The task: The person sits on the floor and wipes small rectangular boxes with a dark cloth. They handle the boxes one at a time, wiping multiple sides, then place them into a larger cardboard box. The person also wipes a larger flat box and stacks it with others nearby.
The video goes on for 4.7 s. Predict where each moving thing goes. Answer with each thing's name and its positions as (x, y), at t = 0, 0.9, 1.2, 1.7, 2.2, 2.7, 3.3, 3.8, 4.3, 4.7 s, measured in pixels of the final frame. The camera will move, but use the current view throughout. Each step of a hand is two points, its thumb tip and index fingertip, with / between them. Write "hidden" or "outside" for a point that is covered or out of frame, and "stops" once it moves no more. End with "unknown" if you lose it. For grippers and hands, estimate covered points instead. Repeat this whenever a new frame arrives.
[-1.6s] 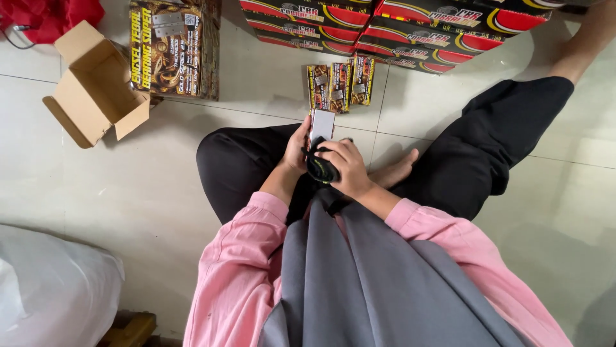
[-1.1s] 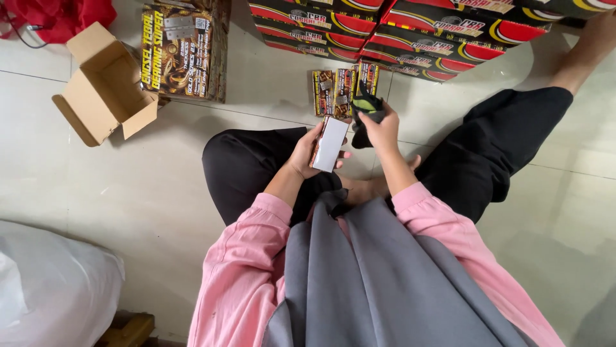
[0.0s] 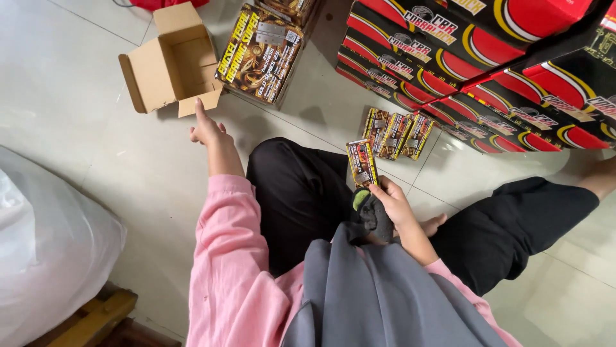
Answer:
dark cloth with green patch: (372, 214) (400, 260) (407, 262) (405, 220) (412, 218) (411, 218) (375, 203) (379, 203) (372, 197) (378, 200)
small yellow-black printed box: (362, 163) (391, 223) (413, 215) (422, 188) (435, 187) (433, 186) (397, 170) (391, 165) (385, 158) (392, 162)
open brown cardboard box: (178, 64) (301, 134) (412, 197) (422, 180) (422, 180) (422, 180) (422, 180) (422, 180) (391, 157) (397, 160)
small yellow-black printed box: (417, 136) (417, 136) (417, 136) (417, 136) (418, 130) (419, 125) (370, 122) (358, 115) stops
small yellow-black printed box: (395, 135) (395, 135) (395, 135) (395, 135) (404, 129) (398, 128) (352, 119) (350, 117) (352, 123) (352, 123)
small yellow-black printed box: (375, 131) (375, 131) (375, 131) (375, 131) (385, 123) (385, 123) (341, 116) (352, 122) stops
left hand: (198, 98)/(193, 132) (283, 203)/(272, 190) (374, 195)/(383, 184) (393, 147)/(400, 133) (396, 150)/(436, 121) (394, 144)/(418, 122) (350, 141)/(374, 96) (350, 145)/(347, 131) (349, 155)/(344, 151) (352, 155)/(345, 150)
right hand: (369, 184)/(365, 182) (391, 237)/(387, 233) (403, 233)/(397, 231) (410, 192)/(413, 196) (423, 193)/(423, 202) (426, 190)/(423, 203) (389, 182)/(381, 185) (388, 175)/(381, 180) (372, 171)/(382, 175) (375, 174)/(390, 169)

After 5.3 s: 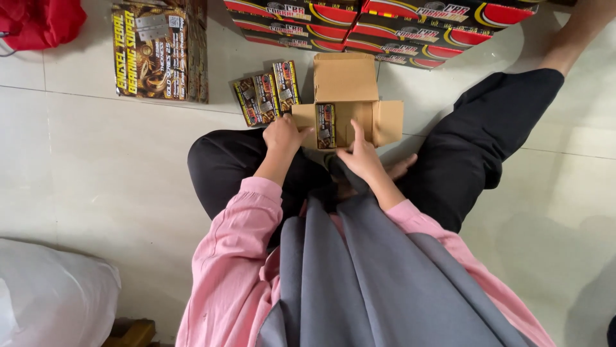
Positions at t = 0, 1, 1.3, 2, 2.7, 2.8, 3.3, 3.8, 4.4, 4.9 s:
dark cloth with green patch: (345, 173) (347, 167) (354, 170) (359, 114) (316, 112) (320, 113) (306, 149) (310, 163) (344, 142) (367, 136)
small yellow-black printed box: (286, 84) (288, 82) (274, 79) (309, 138) (311, 148) (313, 146) (317, 132) (320, 137) (325, 160) (341, 151)
left hand: (312, 132)/(286, 125) (286, 110)/(278, 56) (292, 108)/(257, 51) (312, 99)/(308, 118) (306, 111)/(326, 122) (307, 112)/(326, 123) (310, 114)/(327, 127) (317, 119)/(328, 131) (349, 155)/(333, 138) (330, 138)/(338, 140)
right hand: (340, 151)/(354, 123) (357, 141)/(357, 135) (353, 142)/(349, 137) (371, 109)/(380, 85) (315, 125)/(310, 116) (318, 118)/(315, 107) (306, 159)/(300, 152) (308, 175)/(301, 170) (332, 140)/(335, 121) (358, 146)/(365, 118)

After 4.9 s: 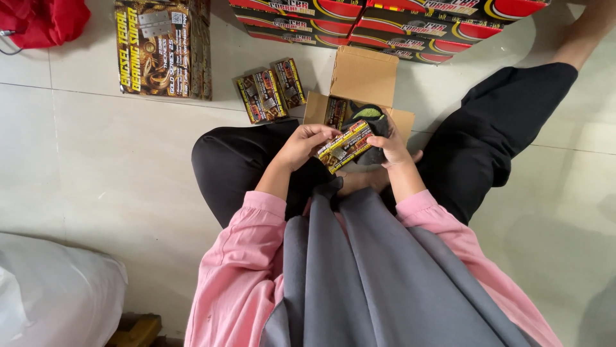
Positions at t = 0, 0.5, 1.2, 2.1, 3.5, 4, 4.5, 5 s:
dark cloth with green patch: (371, 131) (366, 135) (376, 132) (348, 132) (329, 114) (327, 133) (331, 142) (351, 135)
small yellow-black printed box: (344, 147) (341, 153) (352, 149) (314, 121) (322, 142) (320, 143) (326, 142) (329, 153)
left hand: (333, 134)/(341, 135) (337, 143)/(335, 143) (337, 145)/(335, 140) (301, 115)/(320, 110) (318, 119)/(329, 128) (319, 125)/(330, 133) (323, 125)/(332, 131) (337, 139)/(340, 147)
right hand: (361, 141)/(368, 112) (358, 149)/(365, 122) (369, 142)/(375, 115) (331, 134)/(358, 112) (332, 119)/(321, 117) (327, 146)/(318, 146) (328, 155)/(319, 155) (346, 125)/(339, 112)

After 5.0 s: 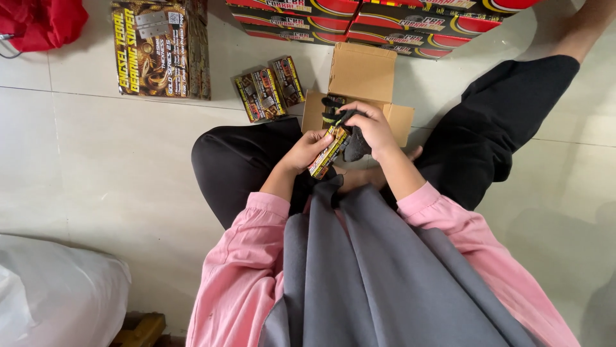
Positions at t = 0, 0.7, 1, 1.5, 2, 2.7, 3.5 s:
dark cloth with green patch: (350, 133) (365, 117) (330, 131) (328, 130) (339, 127) (368, 133) (335, 115)
small yellow-black printed box: (328, 151) (333, 131) (329, 115) (328, 113) (328, 120) (337, 142) (324, 126)
left hand: (336, 137)/(340, 145) (337, 137)/(340, 112) (310, 117)/(320, 111) (309, 115)/(318, 108) (315, 116)/(322, 109) (341, 143)/(340, 132) (316, 113)/(336, 120)
right hand: (345, 123)/(337, 110) (364, 107)/(361, 93) (324, 145)/(318, 140) (329, 141)/(323, 136) (334, 138)/(328, 132) (360, 119)/(360, 109) (331, 123)/(331, 116)

